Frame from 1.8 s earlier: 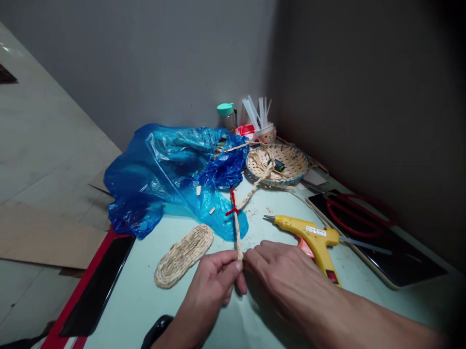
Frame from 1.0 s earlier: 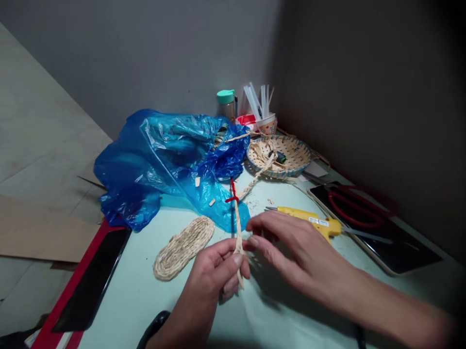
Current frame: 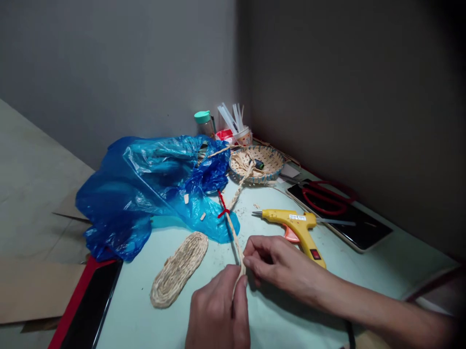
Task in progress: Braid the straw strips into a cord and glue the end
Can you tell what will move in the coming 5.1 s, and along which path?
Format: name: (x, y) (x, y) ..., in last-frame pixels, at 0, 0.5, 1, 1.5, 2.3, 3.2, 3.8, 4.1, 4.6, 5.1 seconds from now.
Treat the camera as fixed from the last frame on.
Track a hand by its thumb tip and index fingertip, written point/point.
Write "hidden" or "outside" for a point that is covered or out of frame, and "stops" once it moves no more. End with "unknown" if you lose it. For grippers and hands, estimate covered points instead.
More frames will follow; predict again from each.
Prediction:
braided straw cord: (229, 221) (229, 222) (236, 223) (233, 223) (232, 223) (227, 225) (231, 227) stops
left hand: (243, 276)/(250, 290) (257, 301)/(253, 277) (249, 257)/(244, 249) (250, 264)/(246, 278) (248, 265)/(248, 283) (238, 261)/(241, 283) (235, 259)/(234, 281) (237, 267)/(240, 286) (240, 268)/(238, 286) (229, 260)/(228, 280)
right hand: (248, 259)/(250, 272) (247, 263)/(244, 274) (254, 259)/(251, 271) (256, 268)/(257, 278) (261, 285)/(252, 289) (228, 203)/(228, 207) (226, 209)/(231, 208) (230, 206)/(230, 210) (227, 209)/(225, 210) (247, 207)/(249, 209)

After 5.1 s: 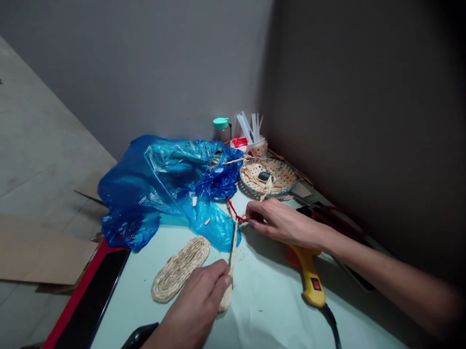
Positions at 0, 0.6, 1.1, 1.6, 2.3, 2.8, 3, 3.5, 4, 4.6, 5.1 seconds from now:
red twist tie: (236, 214) (230, 218) (227, 212) (225, 215) (228, 211) (229, 211) (231, 208) (236, 205) (234, 208) (234, 203) (232, 217)
left hand: (229, 272)/(226, 291) (241, 280)/(234, 296) (237, 273)/(227, 298) (238, 276)/(231, 295) (223, 259)/(226, 273) (226, 260)/(227, 276) (226, 260)/(227, 277) (229, 257)/(228, 274) (234, 268)/(233, 286) (232, 269)/(232, 286) (238, 275)/(232, 295)
right hand: (253, 223)/(255, 226) (224, 206)/(223, 207) (228, 197)/(220, 199) (229, 223)/(231, 223) (238, 218)/(240, 219) (240, 216)/(240, 216) (241, 213)/(243, 213) (251, 214)/(251, 210) (242, 216)/(245, 214) (237, 205)/(240, 205) (252, 226)/(246, 229)

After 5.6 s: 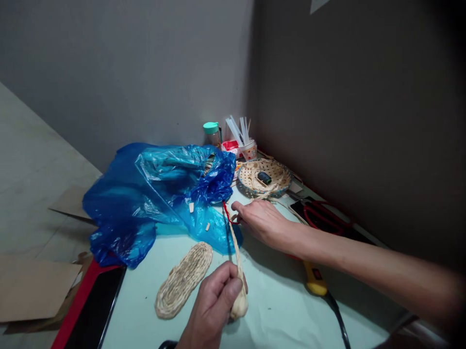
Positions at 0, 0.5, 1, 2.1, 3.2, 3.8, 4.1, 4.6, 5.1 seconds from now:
braided straw cord: (235, 242) (236, 243) (239, 238) (238, 219) (250, 159) (248, 152) (248, 156) (261, 165) (258, 164)
red twist tie: (229, 217) (224, 206) (233, 214) (239, 217) (234, 213) stops
left hand: (243, 274)/(240, 296) (247, 277)/(241, 299) (250, 280)/(245, 303) (236, 278)/(239, 295) (240, 209)/(234, 221) (235, 184)/(239, 190) (249, 193)/(252, 193) (252, 201)/(257, 201) (251, 214)/(263, 200)
right hand: (245, 218)/(239, 216) (231, 211)/(230, 214) (239, 214)/(242, 216) (257, 230)/(251, 233) unknown

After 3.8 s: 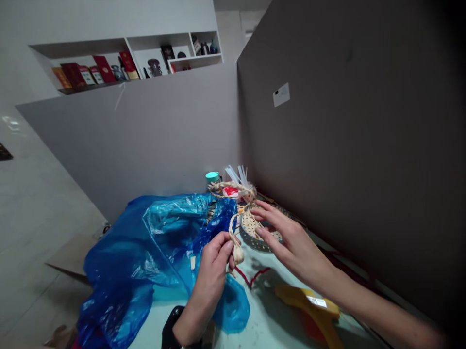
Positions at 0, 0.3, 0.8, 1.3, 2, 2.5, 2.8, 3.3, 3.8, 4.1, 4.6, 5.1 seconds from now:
braided straw cord: (244, 206) (244, 211) (257, 220) (254, 218) (254, 216) (235, 252) (231, 254) (229, 257) (229, 258) (230, 258) (233, 260) (231, 255)
left hand: (235, 238)/(240, 245) (248, 250)/(252, 249) (252, 259)/(257, 259) (254, 274)/(263, 258) (257, 262)/(266, 255) (254, 307)/(255, 319) (251, 309)/(257, 329) (239, 304)/(244, 317) (236, 302)/(240, 311) (239, 303)/(241, 310) (254, 315)/(257, 330) (246, 308)/(246, 311)
right hand: (258, 229)/(249, 216) (253, 252)/(249, 253) (257, 255)/(261, 264) (260, 249)/(262, 259) (261, 267)/(268, 282) (259, 306)/(260, 310) (252, 305)/(254, 309) (243, 290)/(243, 274) (243, 310)/(239, 289) (242, 309)/(243, 307) (245, 305)/(252, 315) (245, 301)/(245, 308)

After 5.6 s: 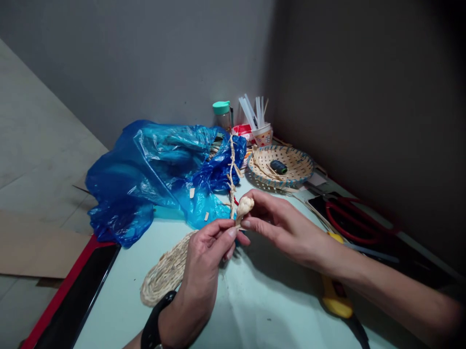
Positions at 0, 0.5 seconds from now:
left hand: (238, 227)/(242, 228) (217, 214)/(221, 219)
right hand: (246, 221)/(246, 222) (285, 204)/(298, 214)

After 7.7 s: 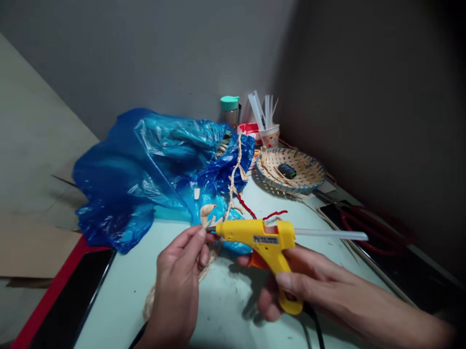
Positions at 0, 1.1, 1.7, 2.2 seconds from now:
braided straw cord: (232, 186) (238, 188) (240, 185) (246, 193)
yellow hot glue gun: (264, 238) (332, 224) (340, 229) (339, 251)
left hand: (208, 229)/(211, 234) (210, 233)/(213, 231) (210, 235)/(214, 233) (236, 251)/(234, 249)
right hand: (272, 271)/(245, 258) (367, 294)/(312, 245) (367, 291)/(327, 254) (378, 298)/(352, 259)

